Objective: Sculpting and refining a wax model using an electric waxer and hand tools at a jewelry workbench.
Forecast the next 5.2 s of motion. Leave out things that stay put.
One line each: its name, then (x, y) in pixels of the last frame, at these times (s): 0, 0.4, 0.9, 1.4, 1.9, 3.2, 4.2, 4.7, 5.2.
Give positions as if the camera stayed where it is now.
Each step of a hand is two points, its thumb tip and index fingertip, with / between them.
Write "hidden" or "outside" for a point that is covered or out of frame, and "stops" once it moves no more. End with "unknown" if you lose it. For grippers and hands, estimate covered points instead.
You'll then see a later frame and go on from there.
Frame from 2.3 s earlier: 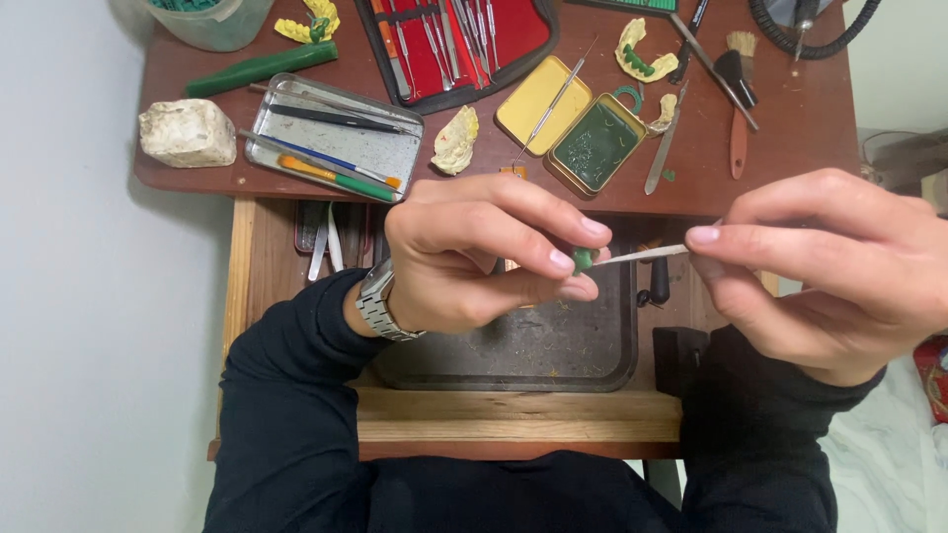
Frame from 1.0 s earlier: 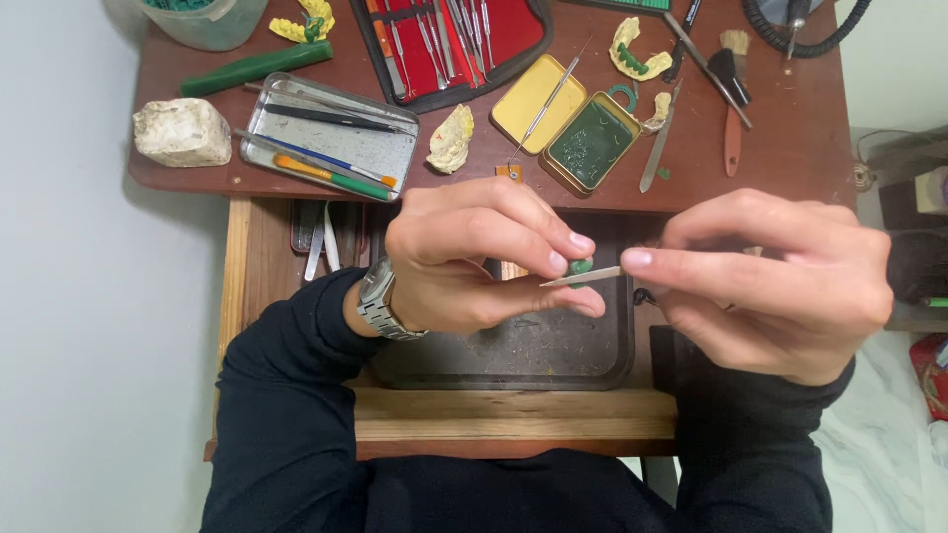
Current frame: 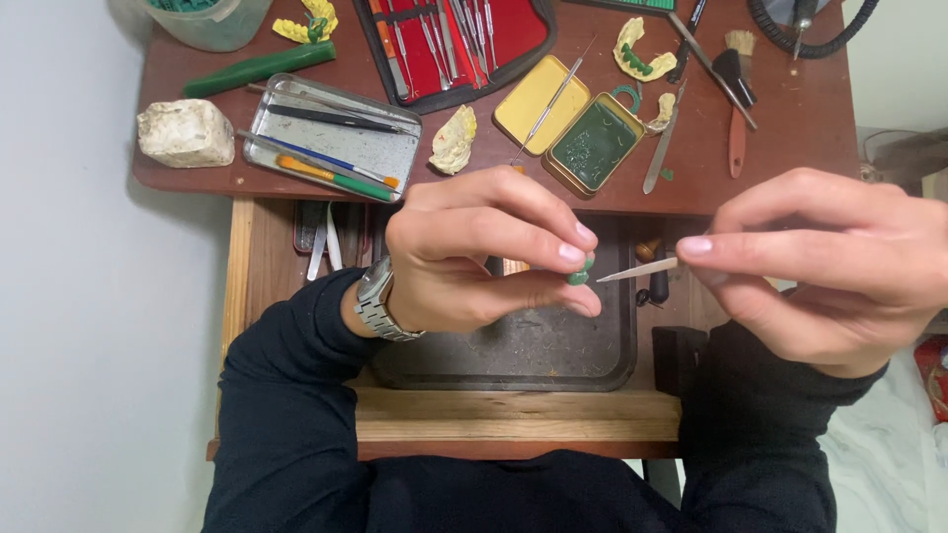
slim metal needle file: (678, 261) (666, 260) (623, 276) (627, 278) (675, 268) (636, 275) (641, 279) (632, 276) (622, 276)
right hand: (709, 271)/(700, 242) (695, 267)/(684, 242) (658, 295)/(643, 266) (665, 293)/(648, 268) (711, 279)/(693, 251) (667, 284)/(664, 264) (659, 288)/(657, 268) (658, 293)/(654, 264) (649, 292)/(645, 263)

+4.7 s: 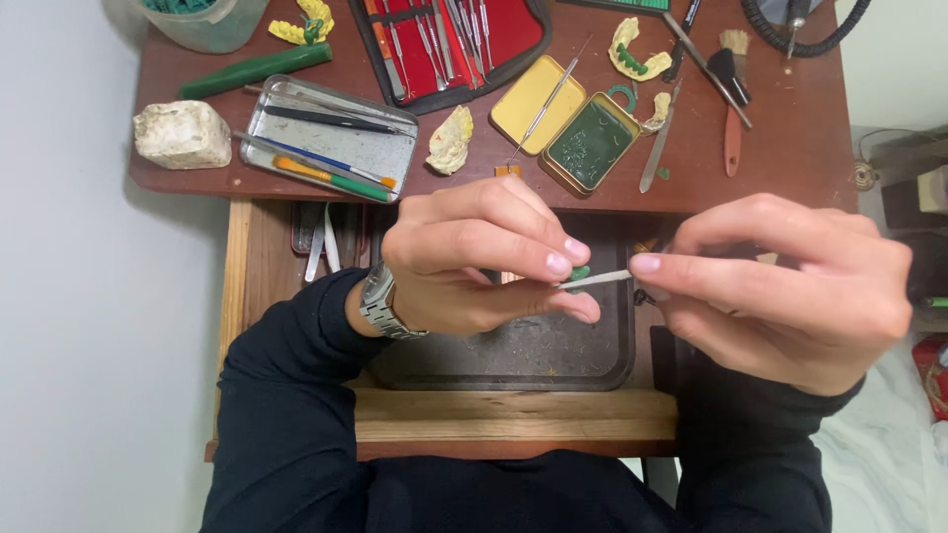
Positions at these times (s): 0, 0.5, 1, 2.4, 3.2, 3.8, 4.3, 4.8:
slim metal needle file: (628, 274) (617, 274) (632, 277) (637, 278) (633, 280) (642, 277) (696, 272) (643, 280)
right hand: (654, 291)/(649, 262) (645, 290)/(640, 260) (664, 294)/(658, 263) (668, 294)/(657, 271) (664, 299)/(654, 268) (674, 293)/(657, 265) (719, 281)/(708, 249) (680, 292)/(662, 262)

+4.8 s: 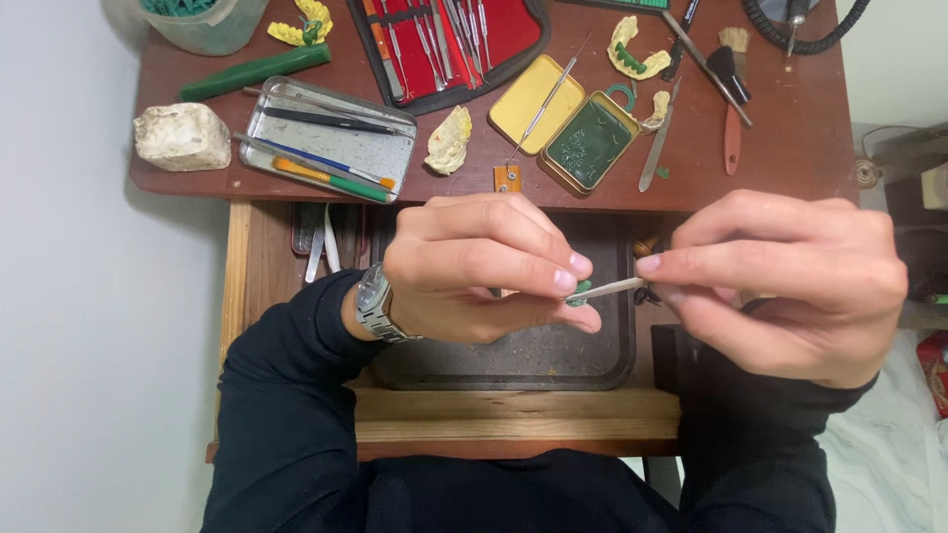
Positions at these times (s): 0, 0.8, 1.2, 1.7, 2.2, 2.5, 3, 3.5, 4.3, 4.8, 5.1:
slim metal needle file: (641, 281) (632, 279) (649, 293) (667, 277) (636, 290) (671, 289) (623, 282) (624, 276) (678, 271) (643, 286) (642, 284)
right hand: (679, 293)/(660, 263) (663, 298)/(652, 271) (677, 311)/(663, 279) (700, 290)/(681, 264) (665, 302)/(654, 276) (698, 305)/(688, 276) (651, 307)/(642, 272) (650, 292)/(643, 265) (707, 283)/(697, 257) (671, 303)/(657, 271) (667, 299)/(656, 271)

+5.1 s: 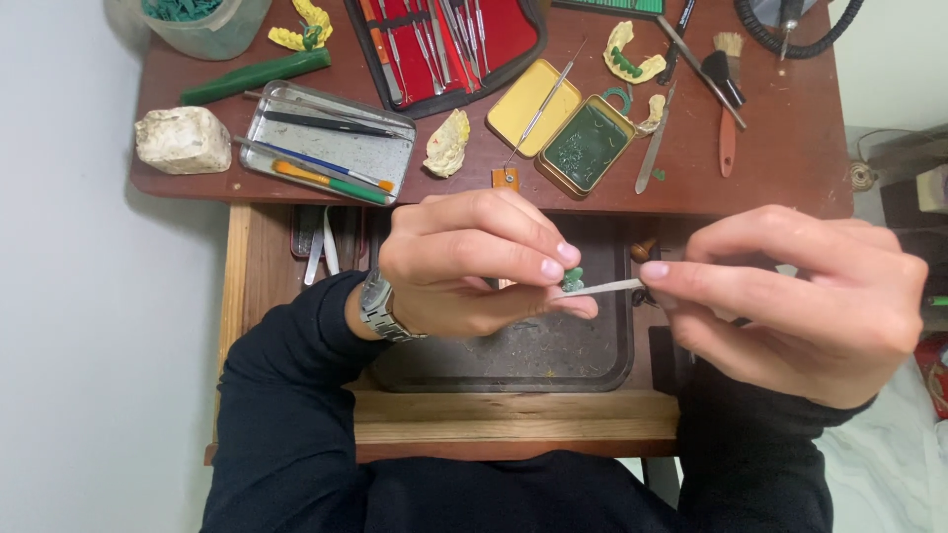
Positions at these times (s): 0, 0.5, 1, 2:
slim metal needle file: (637, 283) (654, 274) (651, 283) (692, 274)
right hand: (662, 298)/(650, 269) (668, 279)/(669, 255) (682, 295)/(666, 269) (724, 287)/(702, 256)

